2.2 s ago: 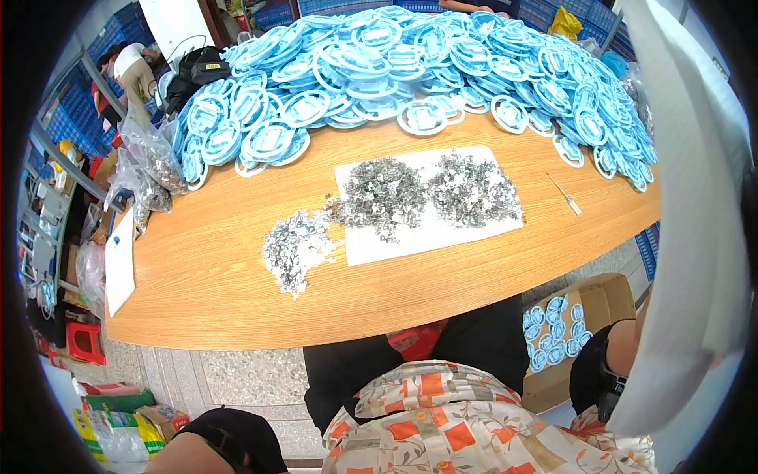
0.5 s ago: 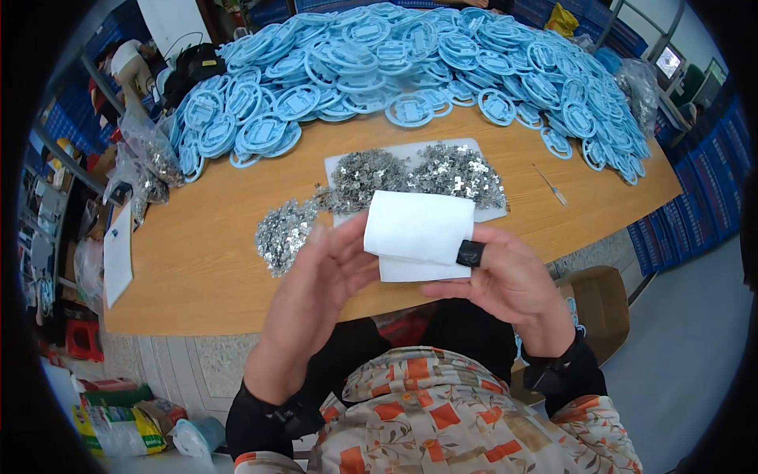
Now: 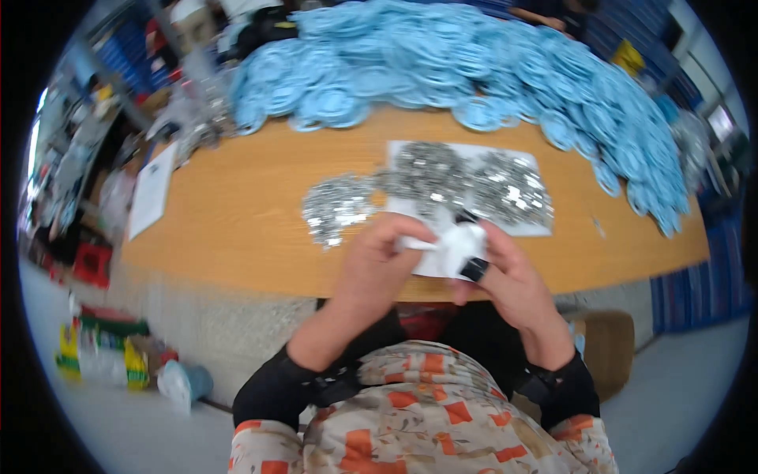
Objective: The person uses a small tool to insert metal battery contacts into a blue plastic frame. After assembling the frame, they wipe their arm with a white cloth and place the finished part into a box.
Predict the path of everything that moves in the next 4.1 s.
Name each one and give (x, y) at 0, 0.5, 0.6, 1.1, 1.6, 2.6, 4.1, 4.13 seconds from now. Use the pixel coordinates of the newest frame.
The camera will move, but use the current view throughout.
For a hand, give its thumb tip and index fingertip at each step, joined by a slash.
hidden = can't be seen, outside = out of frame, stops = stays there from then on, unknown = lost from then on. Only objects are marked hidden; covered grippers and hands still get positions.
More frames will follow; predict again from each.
white cloth: (450, 250) (424, 264) (391, 258) (194, 362) (142, 385) hidden hidden hidden
round blue plastic frame: (477, 114) (477, 114) (477, 114) (477, 114) (477, 114) (477, 114) (525, 96) (526, 100)
left hand: (421, 250)/(427, 238) (407, 271)/(417, 255) (376, 269)/(383, 252) (189, 319)/(208, 327) (143, 386)/(136, 387) (421, 299)/(405, 296) (428, 251)/(434, 234) (426, 252)/(432, 235)
right hand: (476, 271)/(459, 232) (437, 264)/(434, 253) (423, 264)/(423, 252) (341, 257)/(331, 250) (369, 172)/(360, 160) (581, 221)/(581, 206) (538, 119)/(536, 116) (542, 122)/(539, 122)

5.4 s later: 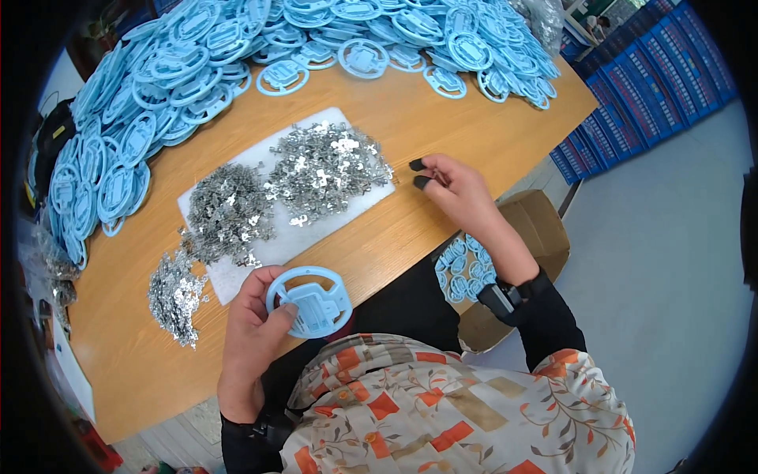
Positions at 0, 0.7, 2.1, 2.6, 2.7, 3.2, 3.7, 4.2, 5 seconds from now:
round blue plastic frame: (309, 302) (306, 296) (305, 300) (285, 296) (286, 296) (306, 296) (309, 295) stops
small screwdriver: (437, 177) hidden hidden (377, 143) (379, 145) (442, 140) (352, 273) (336, 288) (367, 256)
small metal battery contact: hidden hidden hidden (376, 151) (377, 151) (408, 176) hidden hidden hidden
left hand: (294, 308)/(289, 274) (278, 279)/(284, 262) (277, 282)/(284, 267) (258, 273)/(262, 257) (259, 272)/(263, 257) (280, 282)/(283, 265) (291, 273)/(295, 260) (299, 271)/(302, 262) (305, 279)/(296, 261)
right hand: (425, 182)/(422, 169) (412, 177)/(413, 172) (408, 175)/(412, 169) (385, 165)/(391, 161) (384, 165)/(391, 161) (416, 173)/(418, 176) (341, 282)/(333, 257) (336, 277)/(322, 264) (354, 267)/(341, 246)

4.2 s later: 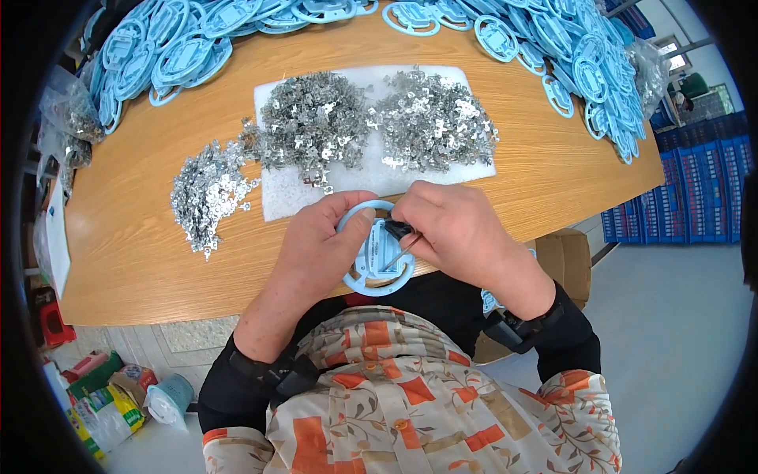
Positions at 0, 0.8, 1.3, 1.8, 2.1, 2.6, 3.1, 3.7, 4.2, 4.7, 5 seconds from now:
round blue plastic frame: (377, 248) (378, 247) (382, 249) (362, 236) (380, 238) (368, 239) (370, 241) (370, 241) (376, 247) (334, 232) (332, 236)
small screwdriver: (407, 248) (452, 228) (441, 212) (428, 195) (421, 186) hidden hidden hidden (417, 193) (402, 193) (391, 193)
left hand: (371, 214)/(374, 206) (375, 225)/(369, 202) (370, 233)/(374, 203) (347, 219)/(350, 182) (363, 223)/(365, 189) (356, 226)/(356, 201) (358, 228)/(359, 203) (361, 227)/(356, 199) (352, 231)/(359, 204) (349, 210)/(371, 198) (352, 234)/(376, 196)
right hand: (410, 236)/(406, 217) (434, 233)/(429, 206) (429, 226)/(418, 209) (418, 209)/(410, 183) (418, 226)/(404, 210) (431, 232)/(422, 200) (421, 248)/(411, 233) (419, 244)/(408, 232) (429, 227)/(420, 204) (421, 234)/(409, 222) (406, 227)/(405, 207)

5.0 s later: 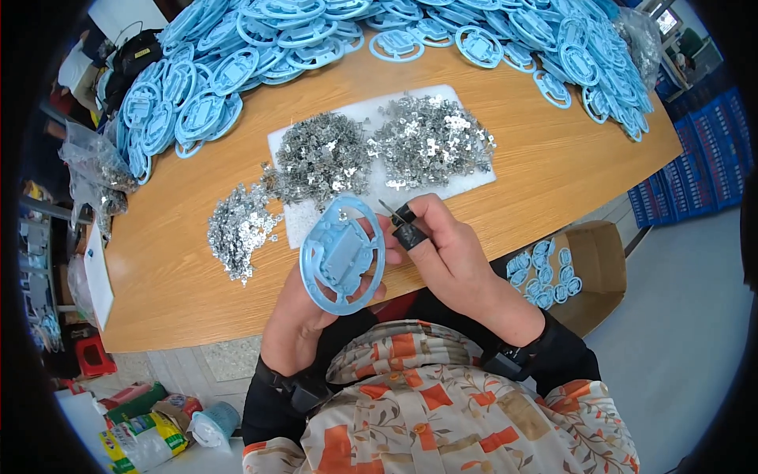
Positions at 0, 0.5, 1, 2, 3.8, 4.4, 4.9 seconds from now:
round blue plastic frame: (343, 255) (343, 250) (356, 250) (335, 289) (364, 260) stops
small screwdriver: (391, 212) (378, 236) (398, 261) (378, 188) hidden (436, 235) (360, 253)
left hand: (357, 251)/(379, 217) (348, 235)/(363, 209) (356, 236)/(370, 208) (330, 270)/(329, 246) (356, 248)/(347, 226) stops
right hand: (408, 240)/(405, 223) (401, 252)/(395, 231) (397, 290)/(394, 248) (386, 199)/(375, 177) (398, 257)/(401, 238) (416, 243)/(410, 218) (386, 267)/(376, 249)

